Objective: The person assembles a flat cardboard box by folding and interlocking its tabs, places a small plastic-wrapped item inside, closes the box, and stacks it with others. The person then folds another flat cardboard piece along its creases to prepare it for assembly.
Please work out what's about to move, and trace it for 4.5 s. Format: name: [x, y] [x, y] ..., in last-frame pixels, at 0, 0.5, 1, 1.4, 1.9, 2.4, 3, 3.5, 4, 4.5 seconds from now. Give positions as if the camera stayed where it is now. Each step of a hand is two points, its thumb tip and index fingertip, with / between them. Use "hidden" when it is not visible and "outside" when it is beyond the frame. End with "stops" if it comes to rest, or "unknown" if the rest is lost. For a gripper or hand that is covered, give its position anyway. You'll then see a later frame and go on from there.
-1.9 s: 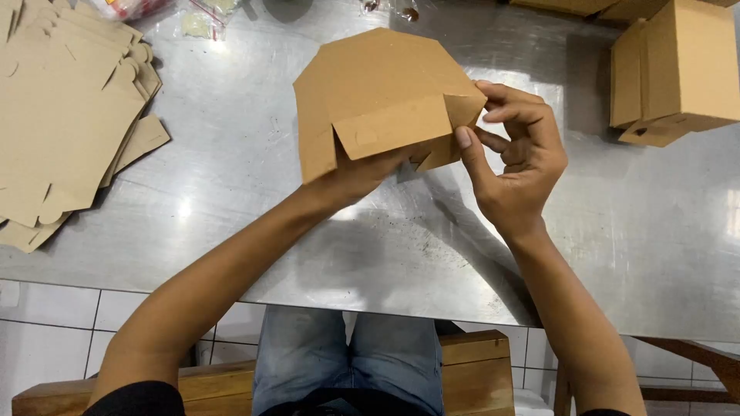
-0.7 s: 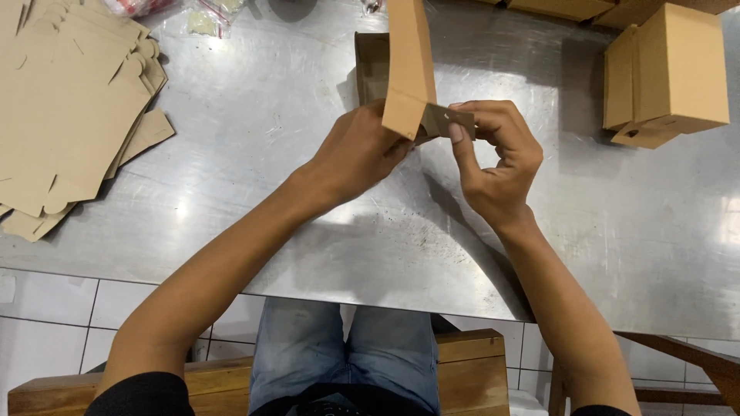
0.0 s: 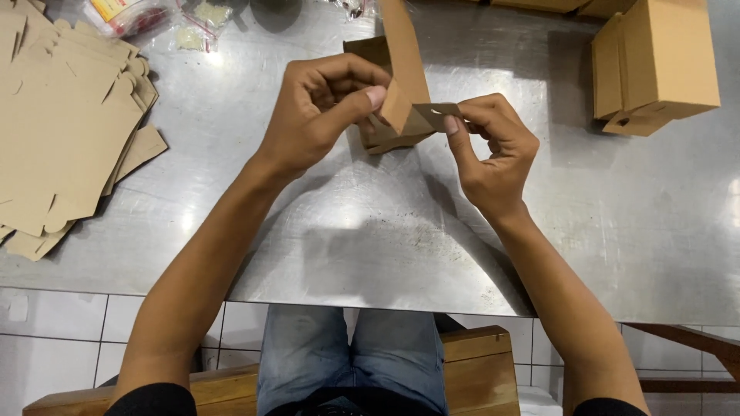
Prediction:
brown cardboard box with hinged lid: [393, 83] [395, 79] [399, 73] [391, 69] [381, 74] [382, 74] [379, 78] [382, 82] [389, 83] [419, 82]
left hand: [382, 92]/[394, 92] [398, 100]/[397, 96] [404, 101]/[404, 94] [418, 118]/[414, 105] [424, 125]/[421, 124] [426, 124]/[417, 114] [424, 129]/[420, 121] [435, 151]/[430, 132] [422, 131]/[419, 127] [387, 81]/[378, 73]
right hand: [450, 117]/[447, 114] [460, 109]/[460, 113] [459, 113]/[460, 105] [442, 116]/[443, 109] [445, 116]/[448, 111] [428, 125]/[435, 112] [426, 129]/[434, 122] [423, 132]/[463, 121] [417, 134]/[450, 98] [452, 115]/[480, 72]

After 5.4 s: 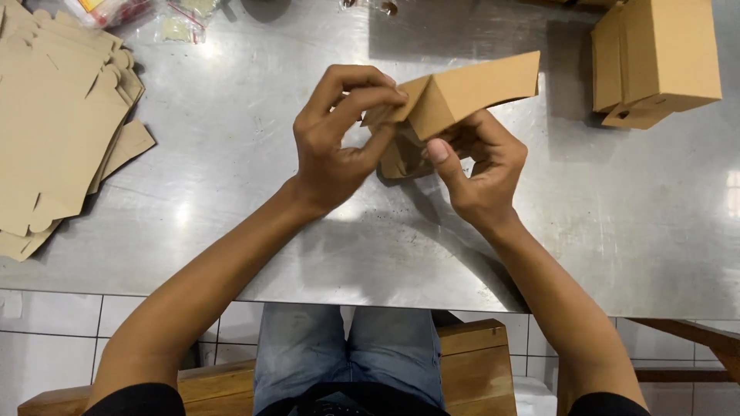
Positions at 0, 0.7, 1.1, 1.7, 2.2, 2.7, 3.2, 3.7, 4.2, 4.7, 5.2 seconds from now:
brown cardboard box with hinged lid: [439, 113] [452, 116] [456, 116] [452, 114] [453, 114] [452, 116] [461, 118] [468, 120] [461, 112] [392, 105] [375, 109]
left hand: [395, 103]/[400, 99] [416, 129]/[423, 109] [422, 132]/[424, 110] [419, 127]/[420, 114] [414, 121]/[416, 109] [408, 128]/[415, 117] [419, 126]/[418, 114] [418, 125]/[425, 115] [405, 106]/[403, 97] [324, 40]/[324, 32] [305, 23]/[306, 42]
right hand: [434, 141]/[437, 137] [445, 124]/[460, 125] [446, 130]/[443, 135] [433, 133]/[434, 138] [431, 135]/[432, 136] [431, 135]/[436, 140] [435, 134]/[439, 128] [436, 134]/[435, 141] [430, 140]/[420, 115] [372, 186]/[359, 182] [375, 196]/[353, 194]

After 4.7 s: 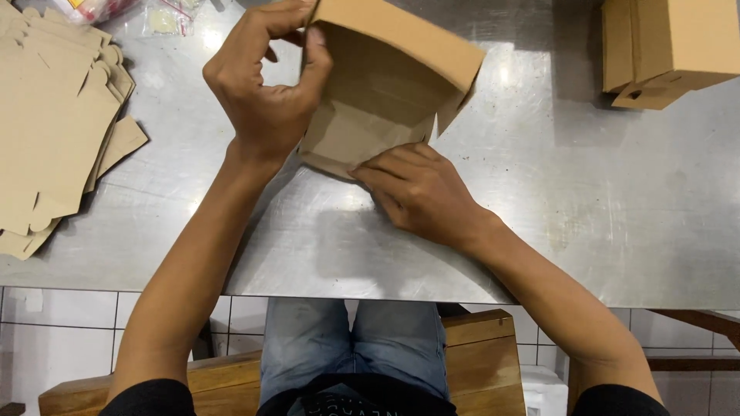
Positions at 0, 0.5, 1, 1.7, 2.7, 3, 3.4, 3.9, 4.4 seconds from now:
brown cardboard box with hinged lid: [384, 92] [367, 98] [380, 118] [409, 137] [335, 118] [330, 114] [323, 105] [336, 101] [320, 80]
small plastic sachet of brown powder: hidden hidden hidden hidden outside outside outside outside [338, 29]
left hand: [309, 25]/[307, 17] [288, 9]/[291, 29] [319, 37]/[304, 15] [434, 133]/[370, 29] [299, 33]/[283, 18] [293, 34]/[277, 10] [281, 26]/[278, 1] [294, 17]/outside [252, 4]/outside
right hand: [368, 177]/[355, 174] [371, 187]/[348, 186] [445, 94]/[490, 41] [473, 69]/[470, 98] outside outside outside [363, 18]/outside [344, 29]/[352, 28]

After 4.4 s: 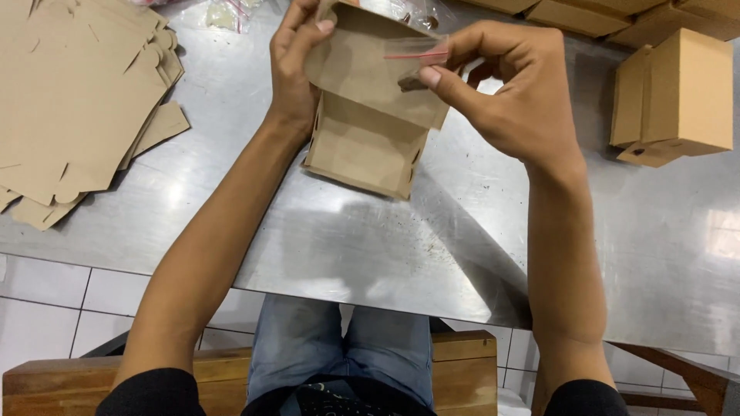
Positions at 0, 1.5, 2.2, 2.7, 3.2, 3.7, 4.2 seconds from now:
brown cardboard box with hinged lid: [376, 102] [382, 103] [399, 112] [398, 109] [403, 114] [384, 130] [386, 110]
small plastic sachet of brown powder: [416, 66] [340, 148] [335, 153] stops
small plastic sachet of white pieces: outside outside outside [216, 16] [193, 50] [305, 70] [371, 128]
small plastic sachet of pale yellow powder: [223, 16] [223, 16] [223, 16] [211, 44] [196, 78] [189, 170] [189, 170]
left hand: [330, 26]/[337, 3] [323, 27]/[328, 28] [348, 28]/[364, 9] [343, 14]/[370, 12] [377, 30]/[385, 9] [362, 50]/[371, 12] [353, 27]/[373, 6]
right hand: [420, 66]/[428, 67] [352, 174]/[335, 162] [248, 75]/[241, 57] [245, 41]/[239, 45] [190, 32]/[189, 30] [313, 70]/[312, 58] [387, 146]/[380, 135]

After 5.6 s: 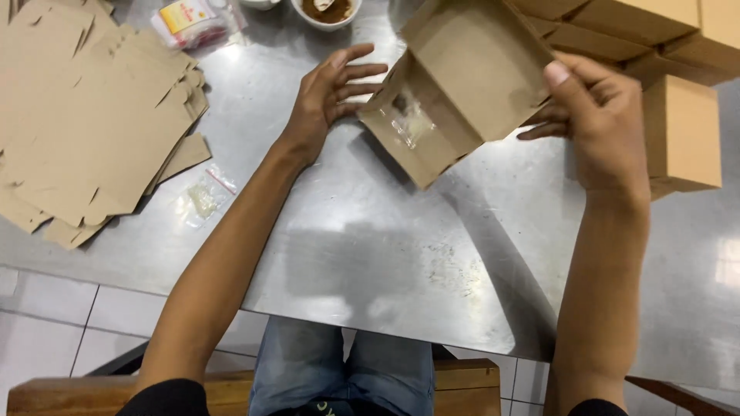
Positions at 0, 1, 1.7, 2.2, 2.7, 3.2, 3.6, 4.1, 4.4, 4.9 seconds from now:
brown cardboard box with hinged lid: [457, 87] [426, 72] [433, 76] [417, 87] [411, 95] [410, 120] [396, 127] [435, 146] [698, 138] [688, 128]
left hand: [339, 58]/[374, 49] [436, 171]/[352, 43] [430, 162]/[364, 46] [420, 157]/[355, 43] [414, 154]/[356, 38] [418, 184]/[373, 54] [387, 102]/[362, 56] [425, 144]/[421, 83] [431, 156]/[439, 104] [435, 160]/[444, 112]
right hand: [546, 70]/[536, 74] [456, 118]/[488, 57] [446, 121]/[478, 61] [425, 133]/[448, 82] [419, 138]/[446, 86] [423, 129]/[430, 99] [394, 158]/[391, 134] [438, 179]/[463, 97] [688, 143]/outside [704, 112]/outside

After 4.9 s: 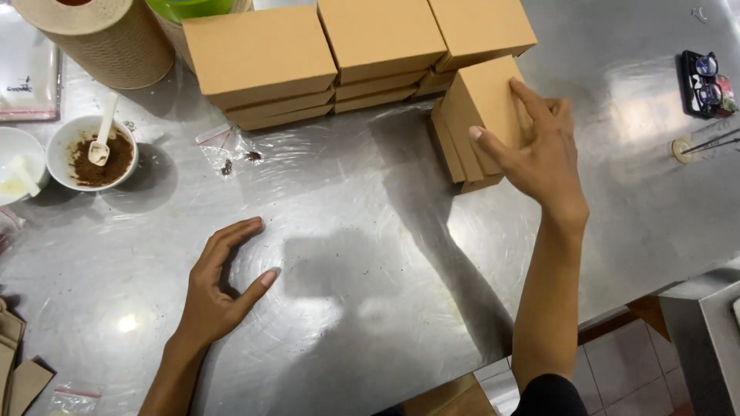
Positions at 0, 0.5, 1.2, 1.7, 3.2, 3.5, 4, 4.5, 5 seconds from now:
small plastic sachet of pale yellow powder: [73, 403] [73, 403] [73, 403] [98, 347] [98, 226] [98, 226] [98, 226] [98, 226] hidden
flat die-cut cardboard sheet: outside outside outside outside outside outside [124, 346] [149, 334] [164, 317]
left hand: [274, 272]/[260, 226] [257, 261]/[241, 229] outside [53, 393]/[47, 380] outside outside [196, 397]/[188, 361] [223, 393]/[221, 358] [236, 383]/[236, 353]
right hand: [474, 133]/[512, 81] [497, 117]/[517, 90] [277, 276]/[258, 280] [81, 360]/[57, 364] [113, 271]/[99, 278] [106, 289]/[91, 301] [121, 298]/[103, 305] [150, 291]/[130, 289] [237, 181]/[234, 163]

